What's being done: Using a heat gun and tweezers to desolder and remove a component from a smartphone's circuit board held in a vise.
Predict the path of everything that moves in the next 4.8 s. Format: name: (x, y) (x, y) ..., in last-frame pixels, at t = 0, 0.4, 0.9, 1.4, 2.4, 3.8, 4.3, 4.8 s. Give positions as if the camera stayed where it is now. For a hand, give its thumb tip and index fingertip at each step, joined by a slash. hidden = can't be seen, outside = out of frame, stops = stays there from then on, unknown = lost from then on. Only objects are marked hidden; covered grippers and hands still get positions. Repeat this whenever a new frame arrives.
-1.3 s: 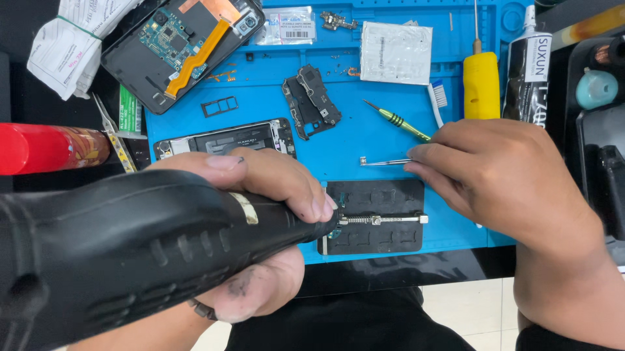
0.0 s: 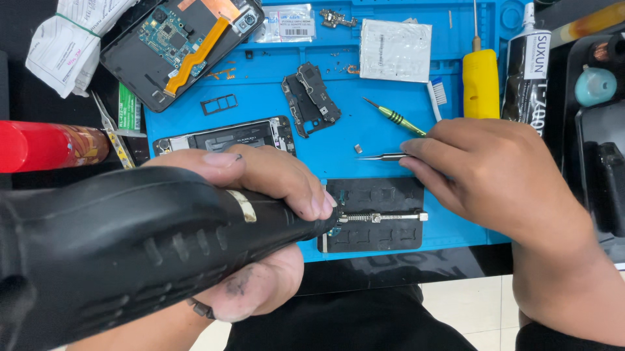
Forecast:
black heat gun: (146, 247) (148, 248) (140, 248) (131, 254) (87, 282) (124, 241) (137, 248) (182, 250)
metal tweezers: (400, 156) (411, 139) (406, 149) (408, 149) (414, 158) (415, 175) (396, 200) (399, 198)
small metal charging port: (357, 149) (357, 149) (357, 149) (359, 143) (341, 183) (345, 224) (327, 240) (370, 226)
left hand: (236, 310)/(229, 169) (245, 297)/(223, 177) (230, 310)/(221, 179) (232, 308)/(222, 182) (204, 346)/(169, 188) (222, 264)/(286, 213) (261, 303)/(251, 175) (285, 292)/(263, 179)
right hand: (409, 168)/(416, 157) (420, 151)/(427, 138) (418, 162)/(425, 150) (414, 165)/(427, 156) (426, 168)/(427, 161) (426, 178)/(438, 178) (405, 204)/(408, 201) (405, 203)/(409, 195)

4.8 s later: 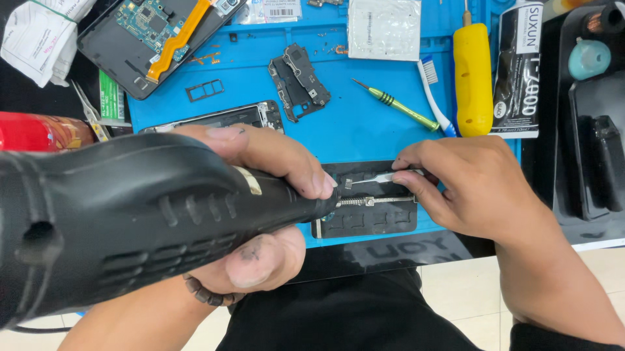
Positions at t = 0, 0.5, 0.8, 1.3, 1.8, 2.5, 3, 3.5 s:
black heat gun: (146, 216) (160, 223) (165, 218) (155, 224) (163, 230) (149, 229) (142, 227) (144, 227)
metal tweezers: (392, 177) (393, 177) (391, 176) (390, 177) (390, 177) (383, 180) (379, 181) (377, 182)
small metal charging port: (349, 183) (364, 177) (363, 173) (356, 172) (356, 172) (350, 180) (343, 182) (339, 179)
left hand: (261, 259)/(239, 146) (278, 245)/(255, 129) (276, 258)/(246, 140) (297, 243)/(249, 142) (279, 256)/(246, 145) (249, 240)/(236, 142) (256, 269)/(227, 139) (273, 250)/(228, 142)
right hand: (398, 182)/(402, 173) (401, 180)/(406, 175) (400, 181)/(405, 175) (398, 182)/(402, 175) (397, 183)/(403, 176) (391, 186)/(395, 179) (385, 188)/(391, 179) (383, 187)/(390, 180)

